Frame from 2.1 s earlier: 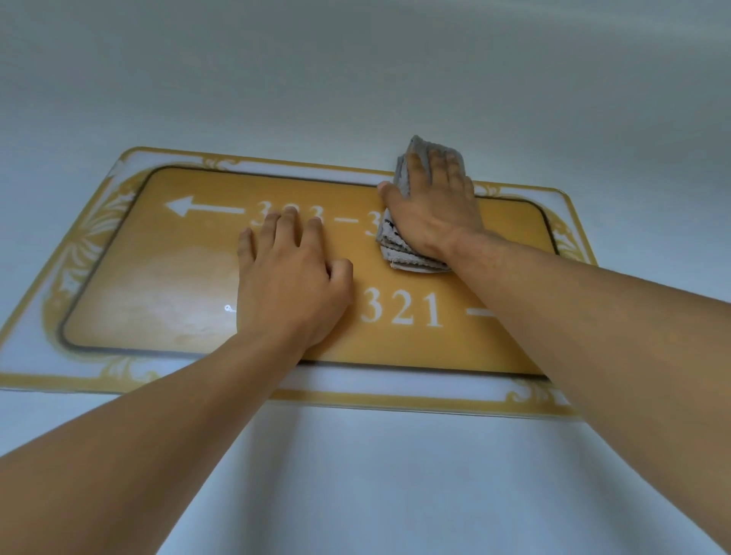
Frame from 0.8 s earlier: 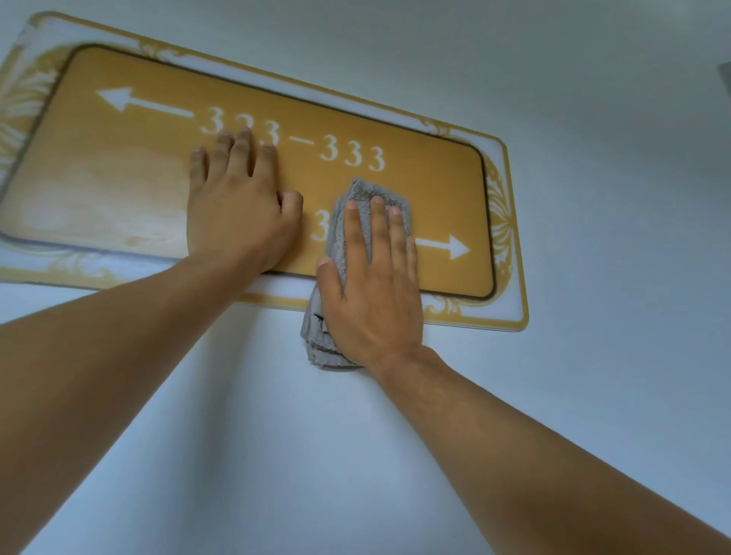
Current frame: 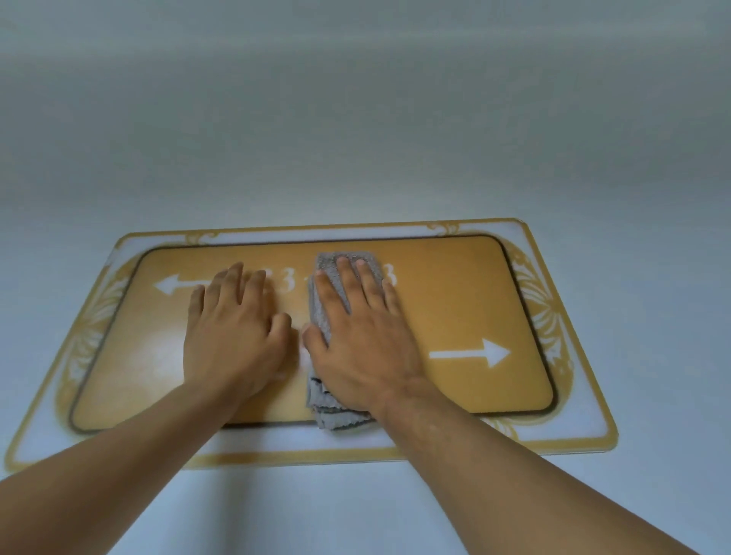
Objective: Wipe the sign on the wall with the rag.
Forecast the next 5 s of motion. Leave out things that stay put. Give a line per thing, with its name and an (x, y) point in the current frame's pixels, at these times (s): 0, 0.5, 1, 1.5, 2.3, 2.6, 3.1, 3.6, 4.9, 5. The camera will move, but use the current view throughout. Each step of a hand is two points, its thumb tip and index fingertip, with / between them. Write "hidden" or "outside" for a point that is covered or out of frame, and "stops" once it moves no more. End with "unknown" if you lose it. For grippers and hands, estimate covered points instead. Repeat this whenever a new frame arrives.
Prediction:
gray rag: (345, 340) (325, 286) (325, 244) (322, 253) (310, 312) (299, 372) (289, 415) (281, 389) (278, 239) (277, 236)
left hand: (277, 315)/(261, 276) (244, 280)/(232, 251) (240, 268)/(234, 251) (234, 272)/(230, 251) (222, 303)/(219, 271) (219, 326)/(212, 287) (211, 350)/(206, 304) (176, 322)/(178, 293) (161, 312)/(161, 281) (161, 312)/(160, 280)
right hand: (310, 320)/(324, 265) (292, 266)/(309, 220) (291, 229)/(311, 191) (286, 239)/(310, 198) (278, 304)/(298, 250) (269, 359)/(289, 296) (258, 401)/(279, 331) (244, 372)/(264, 303) (239, 230)/(266, 190) (239, 226)/(266, 188)

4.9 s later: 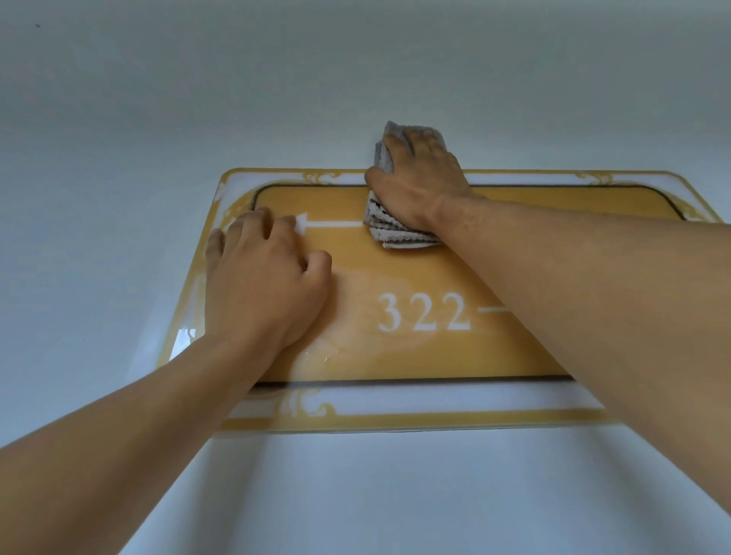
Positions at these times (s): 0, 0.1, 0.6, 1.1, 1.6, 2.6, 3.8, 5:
gray rag: (405, 185) (404, 183) (403, 187) (400, 227) (399, 320) (389, 372) (329, 206) (303, 231)
left hand: (309, 252)/(289, 222) (309, 252)/(288, 221) (304, 251)/(287, 219) (304, 251)/(285, 222) (305, 255)/(286, 223) (291, 255)/(284, 223) (164, 228)/(172, 205) (174, 231)/(173, 214)
right hand: (371, 169)/(392, 129) (370, 166)/(392, 127) (372, 169)/(393, 133) (368, 212)/(385, 164) (364, 305)/(375, 236) (346, 351)/(348, 271) (288, 188)/(310, 141) (260, 211)/(291, 161)

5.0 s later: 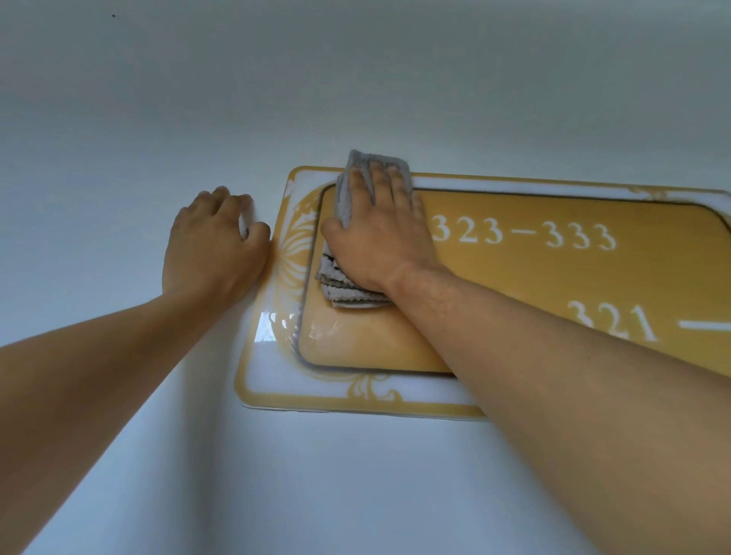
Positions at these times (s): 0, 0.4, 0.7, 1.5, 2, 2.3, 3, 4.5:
gray rag: (367, 230) (353, 278) (347, 316) (327, 337) (327, 262) (320, 217) (314, 192) (275, 342)
left hand: (253, 224)/(248, 208) (252, 233)/(241, 209) (245, 249)/(232, 216) (232, 268)/(226, 229) (236, 270)/(226, 229) (230, 270)/(227, 228) (225, 273)/(228, 234) (173, 407)/(184, 341)
right hand: (332, 210)/(360, 163) (324, 260)/(348, 201) (313, 297)/(340, 231) (288, 316)/(300, 238) (288, 243)/(308, 183) (281, 198)/(304, 149) (277, 176)/(304, 134) (238, 333)/(262, 258)

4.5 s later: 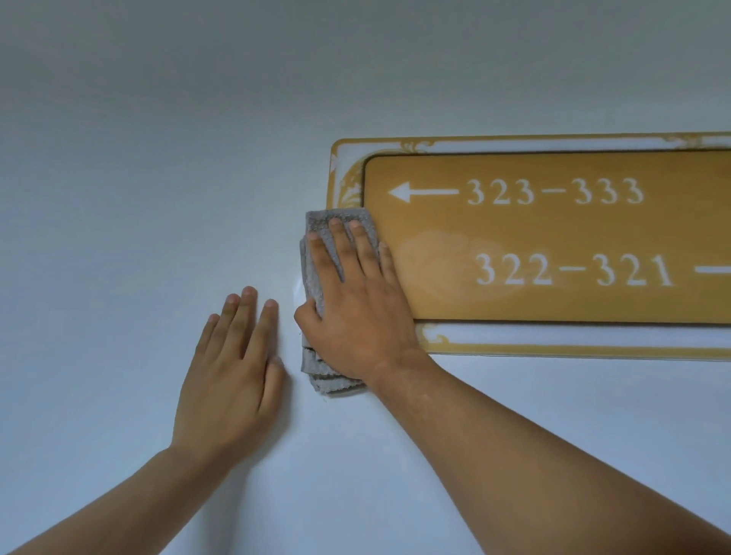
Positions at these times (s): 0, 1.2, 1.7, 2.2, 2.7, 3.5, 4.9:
gray rag: (339, 302) (348, 354) (341, 366) (426, 371) (535, 429) (537, 500) outside
left hand: (270, 355)/(266, 304) (311, 277)/(323, 294) (349, 259)/(349, 277) (450, 252)/(437, 266) (533, 309)/(516, 309) (496, 306)/(479, 310) outside
right hand: (311, 297)/(321, 233) (321, 340)/(325, 270) (369, 263)/(375, 294) (455, 238)/(447, 291) (513, 279)/(534, 327) (592, 289)/(579, 347) outside

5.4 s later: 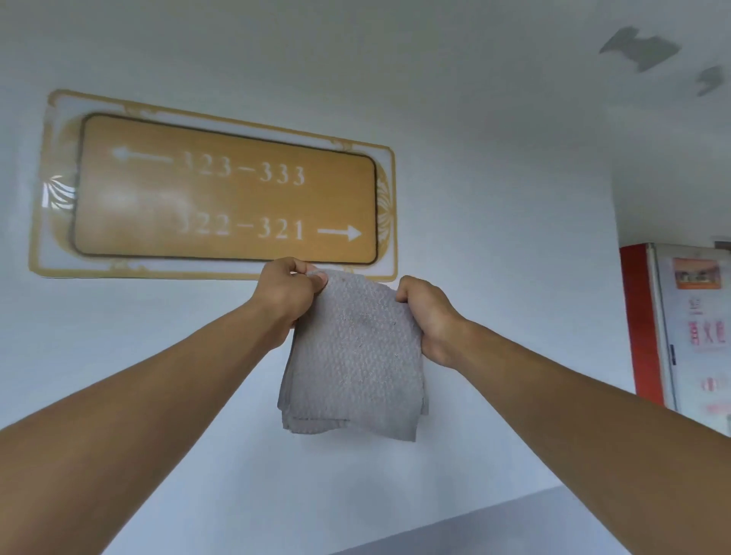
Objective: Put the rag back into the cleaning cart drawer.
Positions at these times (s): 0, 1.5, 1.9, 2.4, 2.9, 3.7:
gray rag: (355, 356) outside outside outside outside outside
left hand: (324, 270)/(320, 275) outside outside outside outside outside
right hand: (397, 299)/(401, 305) outside outside outside outside outside

